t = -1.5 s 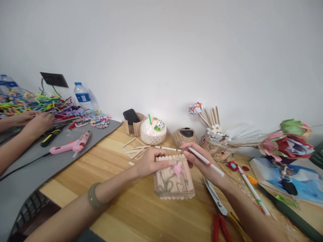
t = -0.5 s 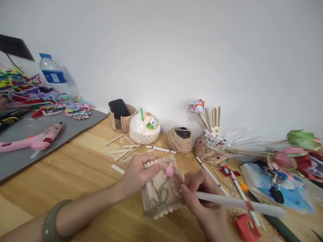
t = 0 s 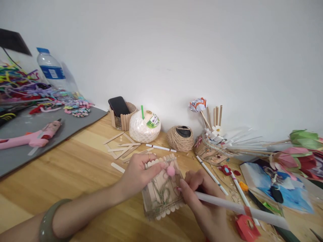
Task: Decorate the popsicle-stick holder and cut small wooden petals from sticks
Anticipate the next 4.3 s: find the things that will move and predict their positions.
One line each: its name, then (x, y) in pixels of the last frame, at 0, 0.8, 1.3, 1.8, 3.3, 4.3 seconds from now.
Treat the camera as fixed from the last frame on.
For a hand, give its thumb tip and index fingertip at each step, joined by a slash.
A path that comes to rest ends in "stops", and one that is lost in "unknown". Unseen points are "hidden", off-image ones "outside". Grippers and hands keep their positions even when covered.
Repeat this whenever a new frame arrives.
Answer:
white marker with pink tip: (235, 208) (233, 207) (232, 206) (231, 205) stops

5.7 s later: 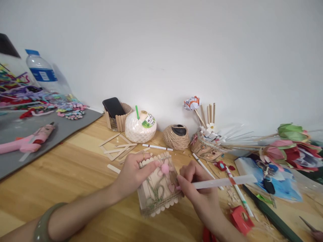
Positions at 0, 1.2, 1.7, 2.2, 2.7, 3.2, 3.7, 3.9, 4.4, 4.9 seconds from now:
popsicle-stick holder with twine bow and pink pom-pom: (158, 186) (157, 185) (156, 185) (157, 185) (157, 186) (157, 185) (157, 185) (157, 185) (157, 178) (153, 167)
white marker with pink tip: (218, 183) (219, 189) (220, 191) (220, 188) (220, 191) (220, 193) (219, 191) (220, 189) (224, 172) (208, 178)
left hand: (158, 161)/(150, 173) (158, 161)/(150, 174) (159, 161)/(150, 174) (158, 162)/(151, 173) (158, 161)/(151, 174) (159, 160)/(150, 173) (158, 160)/(149, 172) (158, 160)/(149, 172) (155, 161)/(144, 173) (155, 159)/(150, 165)
right hand: (178, 172)/(189, 188) (176, 176)/(187, 190) (175, 175)/(186, 189) (178, 174)/(188, 188) (177, 175)/(188, 191) (175, 178)/(188, 193) (175, 178)/(187, 193) (178, 176)/(188, 191) (193, 157)/(197, 174) (190, 158)/(185, 157)

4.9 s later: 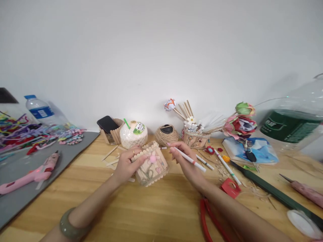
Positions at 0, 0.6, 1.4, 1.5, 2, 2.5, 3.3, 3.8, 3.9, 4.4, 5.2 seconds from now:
popsicle-stick holder with twine bow and pink pom-pom: (150, 165) (148, 164) (149, 165) (149, 165) (149, 165) (156, 161) (157, 162) (157, 162) (157, 162) (170, 167) (170, 170)
white marker with pink tip: (188, 159) (188, 161) (186, 163) (186, 163) (186, 163) (201, 156) (242, 176) (247, 169) (248, 168) (243, 168) (196, 171)
left hand: (146, 156)/(144, 163) (145, 150)/(142, 159) (145, 150)/(141, 160) (145, 151)/(141, 161) (145, 151)/(141, 161) (149, 156)/(149, 162) (135, 142)/(137, 140) (142, 144)/(143, 140) (142, 145)/(144, 140) (151, 161)/(151, 160) (150, 155)/(151, 151)
right hand: (171, 148)/(170, 148) (162, 159)/(174, 162) (162, 159)/(172, 164) (161, 159)/(171, 164) (161, 159)/(172, 164) (174, 145)/(184, 154) (210, 155)/(203, 162) (220, 152)/(215, 156) (222, 151)/(215, 154) (220, 154)/(213, 151) (181, 182)/(183, 153)

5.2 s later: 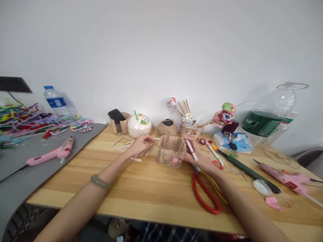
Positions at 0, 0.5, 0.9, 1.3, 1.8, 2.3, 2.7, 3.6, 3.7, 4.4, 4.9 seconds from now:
popsicle-stick holder with twine bow and pink pom-pom: (172, 151) (175, 148) (177, 147) (179, 147) (181, 148) (181, 148) (180, 149) (179, 149) (179, 148) (178, 145) (174, 142)
white marker with pink tip: (191, 150) (196, 146) (199, 145) (202, 146) stops
left hand: (155, 142)/(155, 139) (163, 158)/(166, 142) (169, 158)/(166, 138) (173, 159)/(166, 139) (174, 160)/(172, 143) (173, 160)/(172, 142) (173, 161)/(172, 141) (173, 160)/(169, 137) (173, 159)/(167, 137) (167, 149)/(163, 143) (160, 142)/(159, 142)
right hand: (181, 157)/(182, 139) (187, 147)/(187, 138) (192, 148)/(188, 136) (195, 146)/(188, 136) (196, 147)/(188, 136) (195, 148)/(191, 139) (195, 147)/(190, 138) (195, 145)/(189, 139) (195, 144)/(189, 139) (192, 144)/(188, 137) (195, 144)/(192, 138)

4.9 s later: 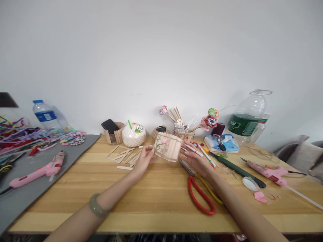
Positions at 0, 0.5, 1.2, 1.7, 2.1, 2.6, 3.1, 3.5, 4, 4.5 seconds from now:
popsicle-stick holder with twine bow and pink pom-pom: (168, 147) (169, 147) (171, 148) (164, 148) (165, 149) (168, 150) (167, 151) (153, 138) (146, 132) (142, 131)
white marker with pink tip: (193, 149) (194, 149) (190, 153) (191, 151) (188, 157) (191, 152) (190, 153) (203, 152) (215, 146) (217, 152)
left hand: (154, 149)/(153, 149) (166, 168)/(157, 140) (173, 176)/(154, 139) (164, 159)/(147, 139) (150, 145)/(164, 146) (154, 150)/(154, 147) (163, 159)/(160, 148) (151, 146)/(152, 142) (143, 139)/(145, 136) (136, 136)/(142, 132)
right hand: (186, 148)/(184, 142) (188, 147)/(184, 142) (182, 152)/(178, 146) (183, 151)/(181, 143) (180, 162)/(178, 147) (180, 154)/(183, 144) (179, 153)/(181, 145) (191, 143)/(187, 140) (211, 140)/(207, 138) (214, 143)/(210, 141)

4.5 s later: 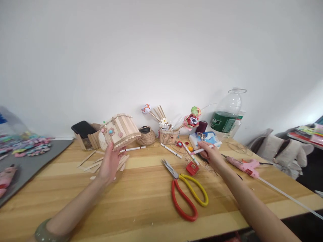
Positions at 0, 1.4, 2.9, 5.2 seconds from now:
popsicle-stick holder with twine bow and pink pom-pom: (119, 133) hidden (145, 154) hidden
white marker with pink tip: (200, 151) (193, 146) (180, 155) (170, 121)
right hand: (197, 141)/(193, 140) (183, 144)/(184, 147) (177, 153)/(176, 150) (168, 125)/(170, 121)

